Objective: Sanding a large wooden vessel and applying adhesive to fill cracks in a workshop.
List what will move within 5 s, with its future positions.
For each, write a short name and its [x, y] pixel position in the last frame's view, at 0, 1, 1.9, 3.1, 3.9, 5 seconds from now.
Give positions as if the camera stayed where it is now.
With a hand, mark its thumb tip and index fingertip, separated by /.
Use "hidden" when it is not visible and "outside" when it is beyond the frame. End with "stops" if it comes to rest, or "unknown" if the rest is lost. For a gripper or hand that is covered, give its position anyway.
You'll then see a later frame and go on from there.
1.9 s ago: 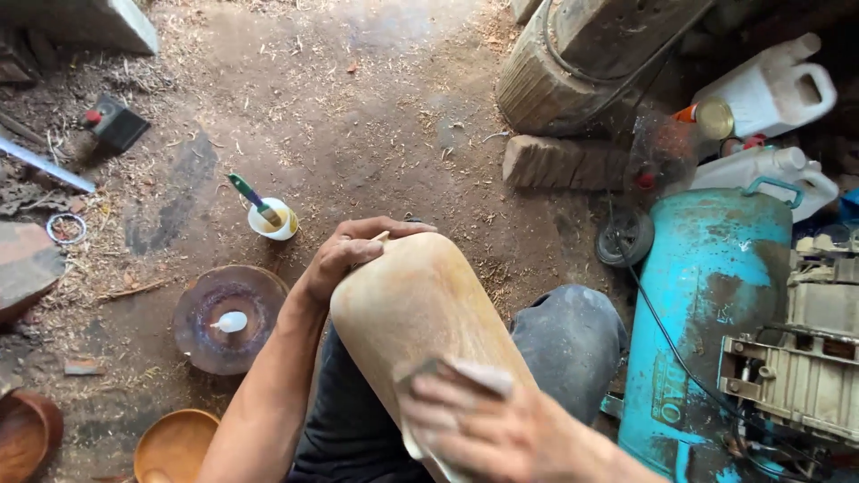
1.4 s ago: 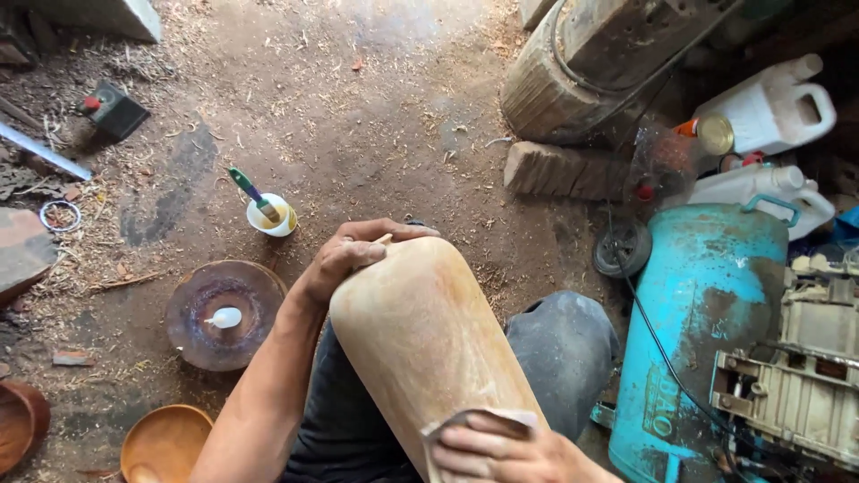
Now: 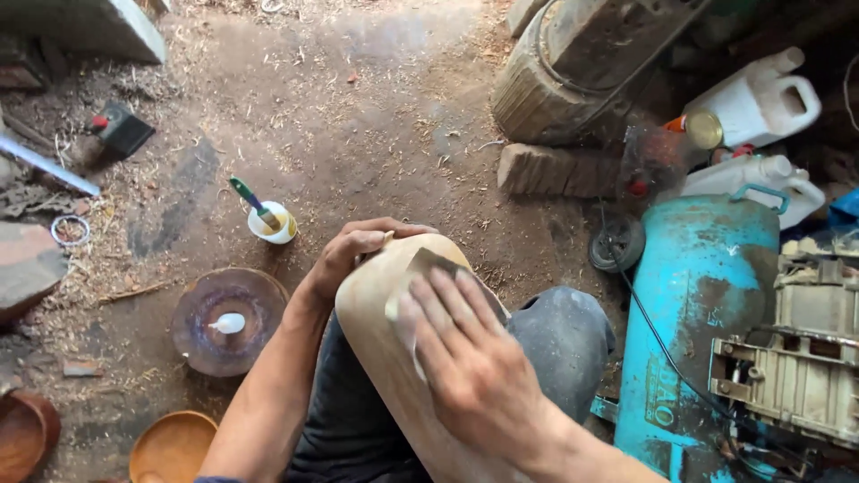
large pale wooden vase: [423, 356] [449, 385] [421, 354] [424, 352] stops
folded sandpaper sheet: [432, 298] [535, 347] [464, 369] [471, 352] [452, 344] [453, 321]
left hand: [375, 245]/[419, 237] [465, 347]/[462, 351] [393, 247]/[414, 231] [404, 263]/[421, 241] [403, 257]/[420, 236] [394, 252]/[420, 238]
right hand: [418, 360]/[413, 312] [589, 404]/[565, 332] [431, 399]/[425, 373] [442, 376]/[446, 357] [422, 374]/[420, 349] [434, 365]/[433, 349]

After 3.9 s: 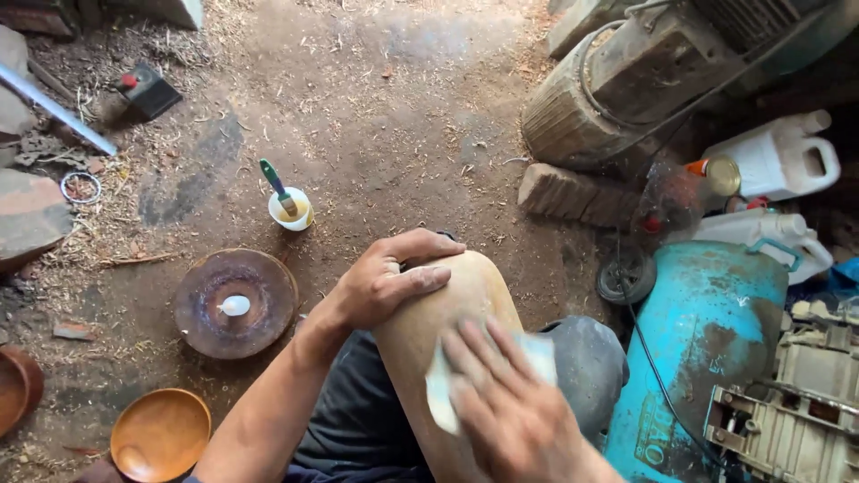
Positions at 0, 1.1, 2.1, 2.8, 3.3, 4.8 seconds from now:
folded sandpaper sheet: [486, 376] [485, 350] [485, 330] [494, 342] [488, 382] [519, 441]
right hand: [452, 403]/[452, 376] [462, 394]/[462, 376] [473, 377]/[470, 348] [479, 374]/[473, 350] [457, 408]/[463, 397] [502, 465]/[508, 457]

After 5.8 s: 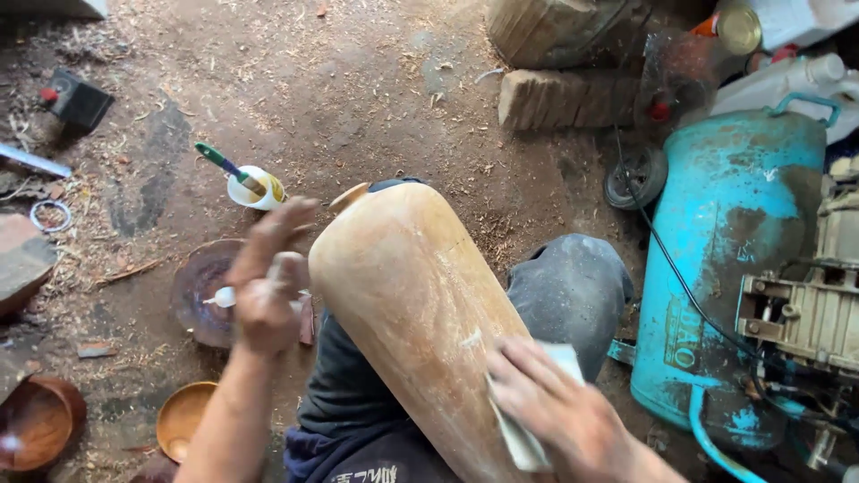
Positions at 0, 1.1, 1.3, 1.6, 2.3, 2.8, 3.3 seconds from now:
large pale wooden vase: [432, 335] [432, 318] [440, 329] [447, 331] [444, 336] [431, 322] [437, 319]
folded sandpaper sheet: [533, 400] [490, 408] [485, 320] [490, 322] [461, 249] [490, 366] [514, 404]
left hand: [292, 253]/[301, 203] [346, 227]/[369, 184] [341, 230]/[368, 185] [337, 235]/[368, 184] [335, 219]/[360, 175] [318, 223]/[354, 182] [325, 214]/[361, 177]
right hand: [511, 430]/[502, 395] [487, 421]/[454, 399] [485, 361]/[450, 318] [476, 381]/[458, 327] [457, 276]/[418, 250] [486, 388]/[461, 368] [501, 423]/[477, 398]

